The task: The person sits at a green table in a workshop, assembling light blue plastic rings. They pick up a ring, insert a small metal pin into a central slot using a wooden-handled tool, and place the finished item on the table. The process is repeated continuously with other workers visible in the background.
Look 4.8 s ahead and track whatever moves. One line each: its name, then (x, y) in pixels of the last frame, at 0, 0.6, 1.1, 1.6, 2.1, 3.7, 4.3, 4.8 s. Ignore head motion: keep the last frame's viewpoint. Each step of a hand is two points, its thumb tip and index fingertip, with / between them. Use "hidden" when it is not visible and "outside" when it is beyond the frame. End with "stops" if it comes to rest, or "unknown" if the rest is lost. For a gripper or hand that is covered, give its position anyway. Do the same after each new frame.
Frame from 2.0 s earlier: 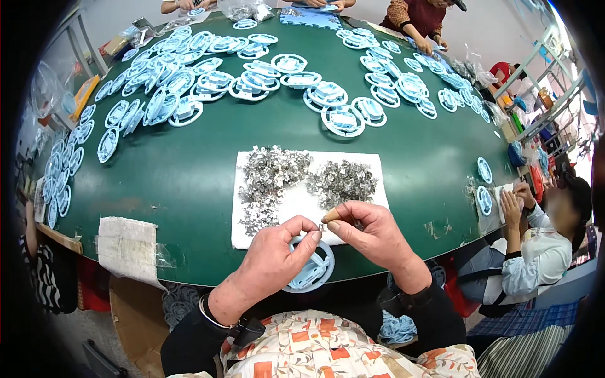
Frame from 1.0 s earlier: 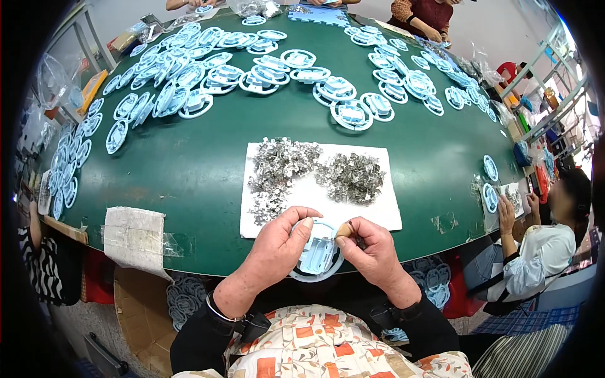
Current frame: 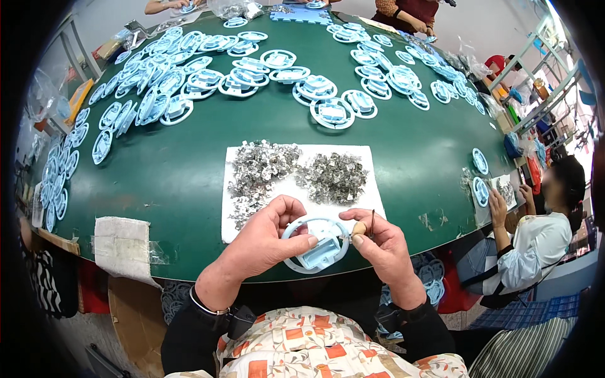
light blue plastic ring: (315, 244) (312, 244) (311, 245) (311, 245) (313, 244) (286, 253) (272, 245) (329, 249)
thin metal pick tool: (372, 223) (340, 231) (331, 230) (334, 229) (337, 228) (309, 271) hidden hidden
left hand: (316, 239)/(309, 212) (309, 244)/(306, 219) (308, 241)/(304, 217) (308, 240)/(303, 217) (308, 239)/(305, 218) (292, 250)/(313, 234) (274, 226)/(318, 230) (302, 255)/(303, 230)
right hand: (353, 239)/(351, 240) (334, 234)/(339, 229) (333, 237)/(332, 228) (337, 244)/(326, 227) (341, 241)/(331, 222) (311, 267)/(298, 245) (339, 252)/(338, 238) (337, 268)/(335, 250)

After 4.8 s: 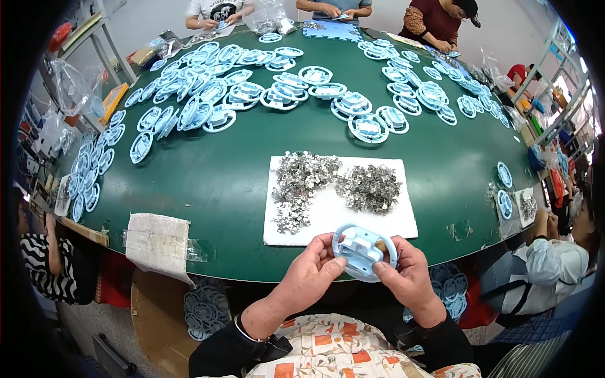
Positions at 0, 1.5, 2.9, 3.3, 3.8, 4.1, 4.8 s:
light blue plastic ring: (364, 252) (329, 270) (337, 244) stops
thin metal pick tool: hidden (352, 214) (383, 226) (377, 224) (356, 234) (356, 229) (363, 241)
left hand: (339, 257)/(340, 235) (329, 237)/(331, 243) (331, 234)/(327, 221) (337, 239)/(330, 224) stops
right hand: (370, 269)/(369, 253) (336, 230)/(334, 230) (365, 240)/(366, 237) (364, 238)/(367, 234) (359, 240)/(362, 236) (364, 240)/(364, 229) (360, 242)/(360, 231)

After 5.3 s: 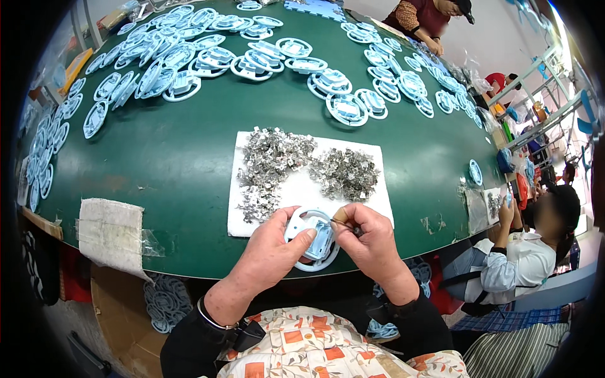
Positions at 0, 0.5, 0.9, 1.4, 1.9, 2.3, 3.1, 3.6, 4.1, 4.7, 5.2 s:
light blue plastic ring: (312, 239) (312, 240) (312, 239) (313, 239) (312, 238) (346, 231) (358, 261) (356, 265) (335, 250) (326, 258) (318, 241)
thin metal pick tool: (340, 223) (325, 235) (334, 226) hidden hidden hidden (383, 229) (377, 233) (389, 227) (367, 226) (380, 207)
left hand: (312, 232)/(305, 213) (312, 234)/(304, 214) (312, 233)/(305, 214) (312, 233)/(305, 213) (311, 232)/(307, 210) (339, 228)/(343, 203) (346, 236)/(356, 224) (343, 252)/(353, 233) (342, 239)/(354, 232) (335, 248)/(349, 242) (303, 236)/(310, 208)
right hand: (334, 231)/(338, 224) (329, 234)/(330, 222) (338, 238)/(331, 218) (350, 242)/(333, 219) (348, 235)/(345, 230) (381, 222)/(373, 217) (380, 247)/(372, 246) (377, 249)/(366, 252) (386, 240)/(371, 239) (345, 246)/(352, 238) (379, 218)/(379, 210)

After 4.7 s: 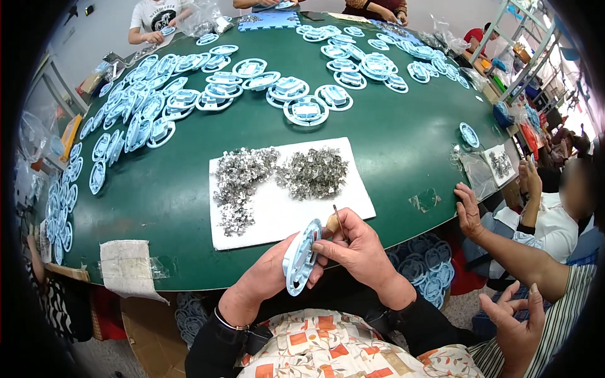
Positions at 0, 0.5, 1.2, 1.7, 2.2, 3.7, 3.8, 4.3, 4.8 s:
light blue plastic ring: (302, 257) (295, 242) (283, 241) (284, 243) (294, 251) (306, 260) (304, 261) (304, 258) (301, 257)
thin metal pick tool: (337, 219) (353, 197) (323, 182) (324, 184) (346, 189) (340, 209) (346, 207) (350, 214) (310, 240)
left hand: (305, 246)/(325, 238) (279, 240)/(284, 213) (271, 234)/(273, 209) (268, 237)/(273, 209) (278, 237)/(287, 219) (317, 228)/(319, 228) (320, 231)/(319, 232) (306, 225)/(312, 222) (291, 224)/(300, 221)
right hand: (318, 243)/(325, 234) (354, 208)/(354, 200) (331, 191)/(336, 187) (332, 192)/(338, 187) (345, 200)/(347, 197) (326, 231)/(325, 223) (330, 231)/(328, 224) (337, 232)/(338, 234) (317, 244)/(319, 238)

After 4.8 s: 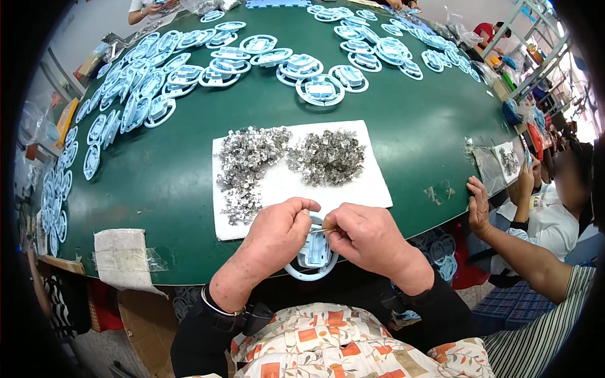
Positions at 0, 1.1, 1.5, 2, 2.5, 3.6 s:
light blue plastic ring: (312, 249) (324, 262) (326, 268) (287, 242) (288, 245) hidden
thin metal pick tool: (323, 231) (358, 219) (354, 221) (348, 215) (342, 212) (420, 176)
left hand: (302, 212)/(312, 209) (316, 250)/(328, 222) (313, 257)/(327, 225) (283, 221)/(321, 216) (285, 231)/(329, 235) (125, 327)/(124, 320)
right hand: (331, 235)/(334, 229) (338, 232)/(334, 240) (333, 235)/(332, 246) (322, 227)/(328, 218) (317, 237)/(313, 224) (412, 168)/(391, 179)

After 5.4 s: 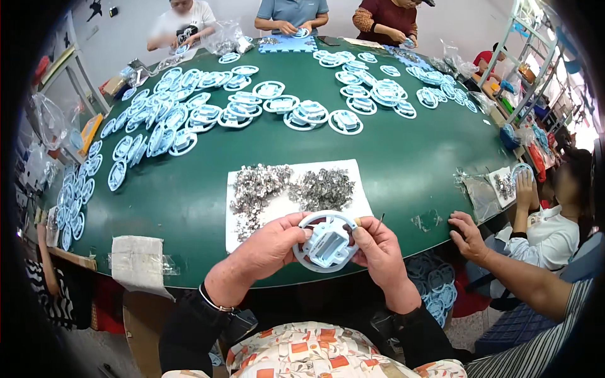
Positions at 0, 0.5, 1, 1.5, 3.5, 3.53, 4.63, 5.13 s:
light blue plastic ring: (326, 241) (304, 272) (299, 277) (298, 280) (304, 272) (304, 272) (300, 267) (300, 266)
thin metal pick tool: (381, 219) (339, 224) (305, 207) (313, 213) (322, 211) (323, 211) (309, 252) (314, 266)
left hand: (309, 233)/(325, 220) (300, 258)/(308, 255) (297, 260)/(307, 259) (298, 253)/(307, 257) (299, 245)/(308, 244) (299, 246)/(307, 245) (293, 243)/(301, 240) (293, 242)/(300, 238)
right hand: (361, 230)/(352, 230) (330, 227)/(328, 221) (315, 213)/(311, 205) (317, 221)/(312, 213) (321, 220)/(325, 219) (321, 220)/(325, 218) (311, 257)/(312, 250) (326, 263)/(306, 246)

